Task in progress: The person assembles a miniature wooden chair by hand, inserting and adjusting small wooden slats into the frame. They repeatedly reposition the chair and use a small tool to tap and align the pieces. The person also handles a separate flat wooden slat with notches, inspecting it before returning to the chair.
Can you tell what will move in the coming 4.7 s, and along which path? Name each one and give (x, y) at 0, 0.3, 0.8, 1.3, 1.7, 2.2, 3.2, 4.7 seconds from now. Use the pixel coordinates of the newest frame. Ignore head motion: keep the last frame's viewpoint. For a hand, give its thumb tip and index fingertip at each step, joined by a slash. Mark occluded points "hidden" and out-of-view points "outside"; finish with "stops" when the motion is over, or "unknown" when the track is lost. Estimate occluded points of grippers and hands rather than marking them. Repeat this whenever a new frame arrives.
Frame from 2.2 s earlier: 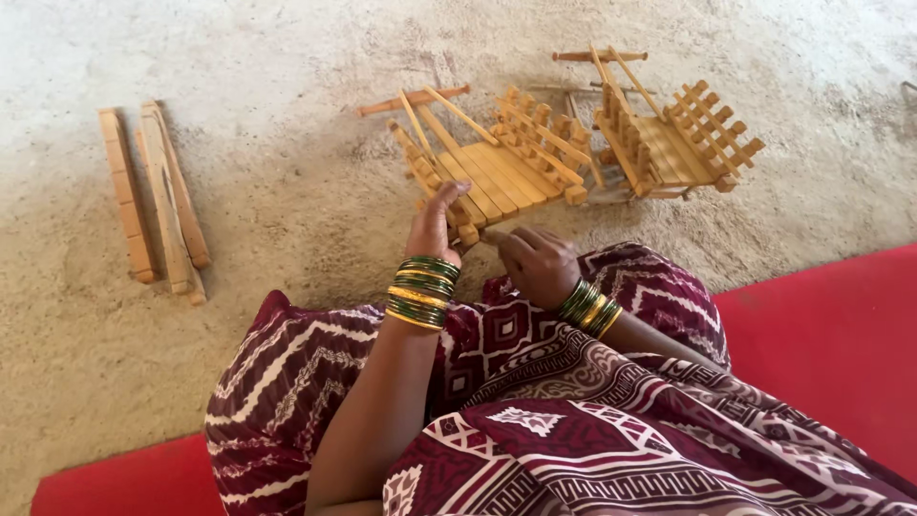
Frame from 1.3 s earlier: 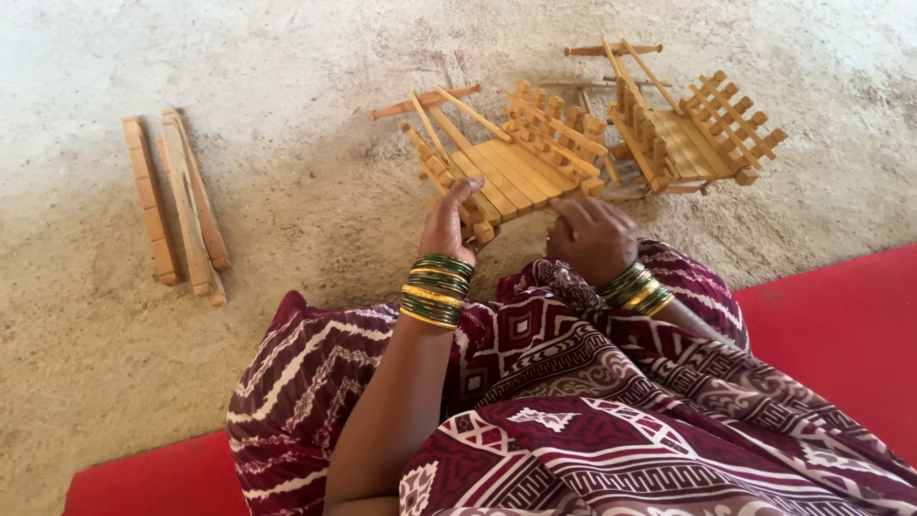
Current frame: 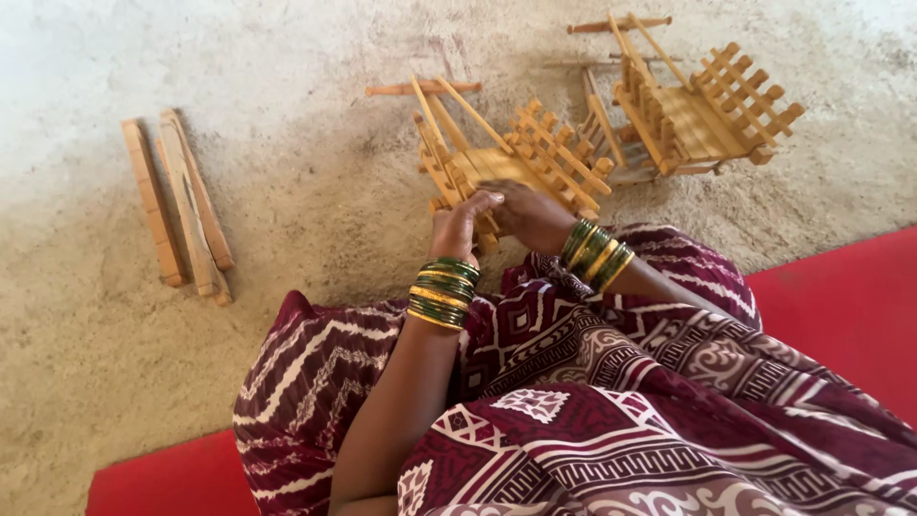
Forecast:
miniature wooden cart with lattice sides: (502, 169) (496, 165) (492, 164) (492, 171) (483, 172) (485, 151) (477, 151) (460, 146)
small thin brown hand tool: hidden hidden hidden hidden (497, 196) (491, 160) (485, 159) (438, 108)
left hand: (494, 199)/(493, 202) (493, 202)/(488, 202) (485, 210)/(483, 210) (483, 208)/(481, 205) (487, 210)/(484, 214) (491, 194)/(486, 196) (470, 195)/(471, 183) (431, 174)/(425, 168)
right hand: (490, 207)/(483, 198) (482, 227)/(465, 186) (474, 206)/(465, 172) (494, 245)/(479, 217) (507, 192)/(497, 186) (497, 164)/(491, 154) (483, 180)/(479, 152) (427, 86)/(434, 92)

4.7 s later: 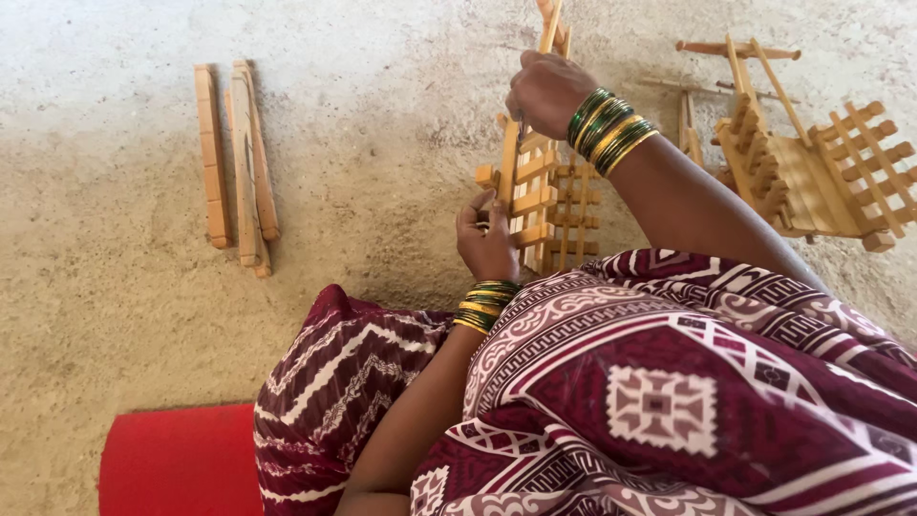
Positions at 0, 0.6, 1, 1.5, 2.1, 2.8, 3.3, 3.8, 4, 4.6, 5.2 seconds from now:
small thin brown hand tool: (521, 130) (521, 147) (518, 153) (523, 146) (515, 166) (513, 182) (515, 167) (502, 176) (508, 167) (494, 187) (490, 218)
left hand: (498, 202)/(493, 194) (496, 204)/(493, 195) (494, 203)/(491, 193) (494, 206)/(494, 192) (490, 206)/(490, 191) (489, 206)/(488, 191) (489, 205)/(487, 191) (481, 204)/(479, 191) (486, 210)/(475, 190) (477, 206)/(483, 190) (459, 207)/(476, 190)
right hand: (516, 104)/(522, 111) (517, 136)/(527, 140) (510, 143)/(518, 147) (516, 133)/(523, 139) (505, 147)/(523, 153) (501, 164)/(519, 168) (501, 147)/(528, 160) (503, 153)/(519, 166) (506, 145)/(517, 159) (493, 162)/(514, 179) (491, 211)/(515, 213)

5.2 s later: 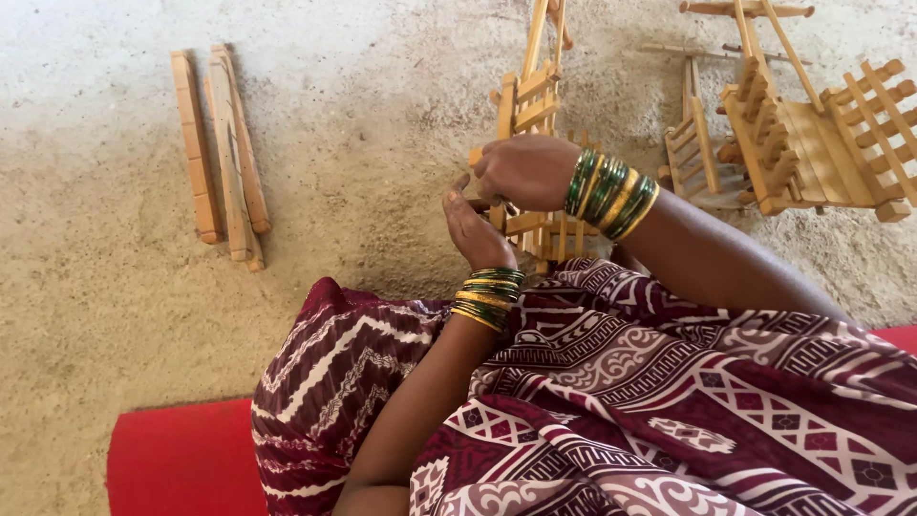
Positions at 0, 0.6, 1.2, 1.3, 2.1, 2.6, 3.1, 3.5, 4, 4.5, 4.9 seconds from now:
small thin brown hand tool: (484, 202) (503, 180) (509, 141) (510, 135) (517, 87) (514, 103) (507, 86) (507, 87) (508, 89) (508, 90) (513, 132)
right hand: (485, 195)/(511, 196) (496, 179)/(506, 182) (484, 199)/(506, 207) (502, 167)/(520, 171) (518, 62)/(519, 70) (493, 77)/(509, 93) (511, 63)/(510, 71) (507, 59)/(524, 70) (513, 91)/(526, 93) (514, 80)/(528, 80) (491, 112)/(530, 121)

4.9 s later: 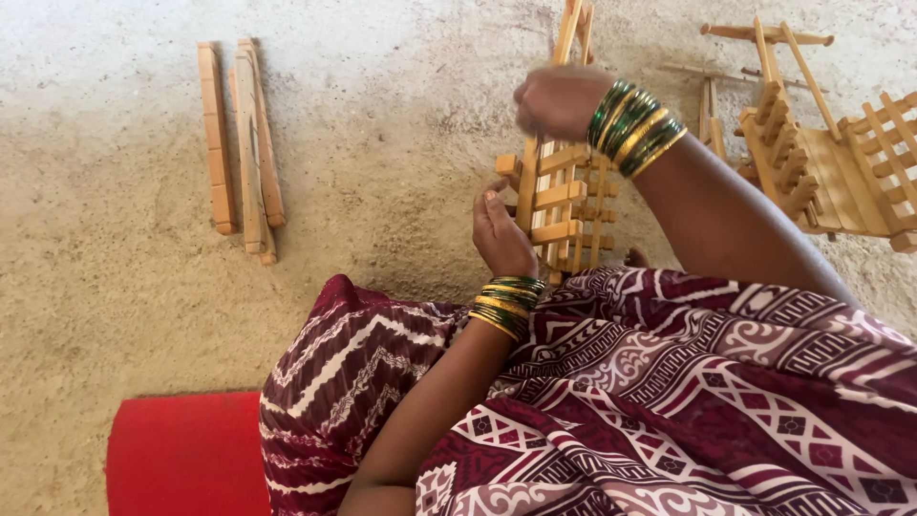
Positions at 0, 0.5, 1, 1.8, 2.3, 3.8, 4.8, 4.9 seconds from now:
left hand: (489, 196)/(506, 182) (487, 196)/(504, 184) (487, 197)/(504, 183) (490, 197)/(504, 183) (490, 197)/(505, 182) (493, 196)/(507, 184) (499, 187)/(492, 168) (494, 188)/(495, 167)
right hand: (517, 119)/(557, 130) (535, 122)/(548, 136) (536, 127)/(549, 135) (542, 126)/(548, 128) (519, 114)/(524, 119) (540, 74)/(541, 75) (536, 124)/(538, 125) (529, 156)/(541, 163)

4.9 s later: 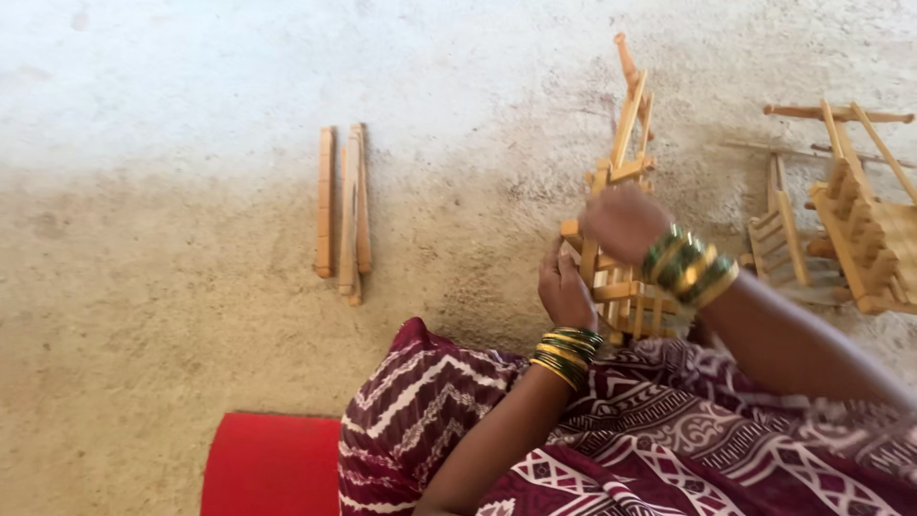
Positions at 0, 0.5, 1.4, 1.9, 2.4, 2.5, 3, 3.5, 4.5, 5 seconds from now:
left hand: (561, 250)/(562, 232) (550, 258)/(565, 239) (536, 262)/(560, 246) (537, 265)/(567, 243) (532, 260)/(562, 242) (530, 266)/(561, 249) (533, 265)/(568, 243) (534, 265)/(575, 250) (585, 263)/(576, 247) (600, 266)/(571, 243)
right hand: (594, 223)/(606, 229) (589, 260)/(593, 254) (571, 258)/(582, 253) (573, 266)/(584, 262) (569, 272)/(587, 266) (564, 276)/(579, 273) (559, 296)/(570, 300) (572, 317)/(574, 309) (639, 368)/(645, 361) (637, 332)/(639, 327)

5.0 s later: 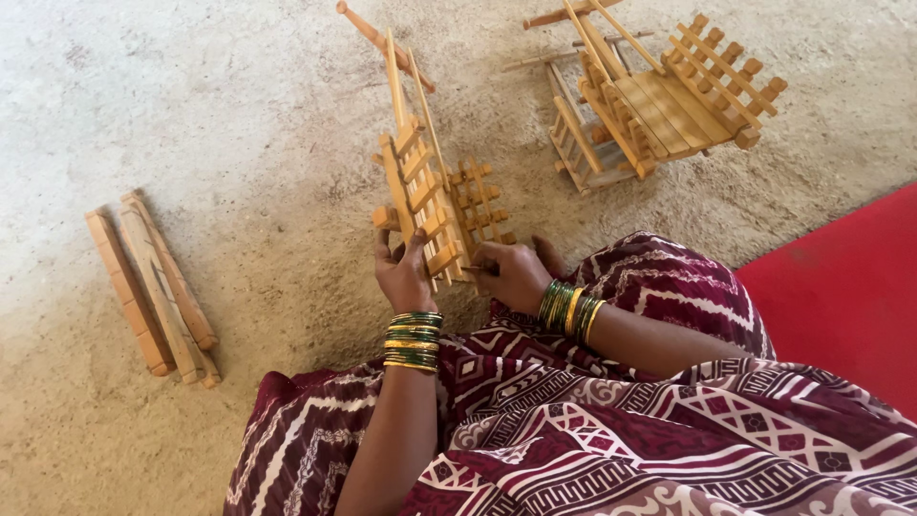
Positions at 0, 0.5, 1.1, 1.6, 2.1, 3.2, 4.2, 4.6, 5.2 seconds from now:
small thin brown hand tool: (471, 269) (469, 271) (478, 251) (457, 258) (447, 245) (429, 165) (440, 268) (451, 256) (444, 269)
left hand: (416, 232)/(387, 221) (413, 232)/(386, 220) (414, 231)/(384, 222) (412, 229)/(381, 218) (403, 228)/(377, 220) (401, 222)/(375, 219) (394, 233)/(382, 230) stops
right hand: (475, 275)/(476, 269) (473, 273)/(477, 270) (486, 254)/(484, 256) (461, 259)/(466, 257) (451, 244)/(449, 240) (430, 162)/(431, 166) (440, 274)/(435, 258) (452, 256)/(456, 256) (443, 271)/(442, 263)

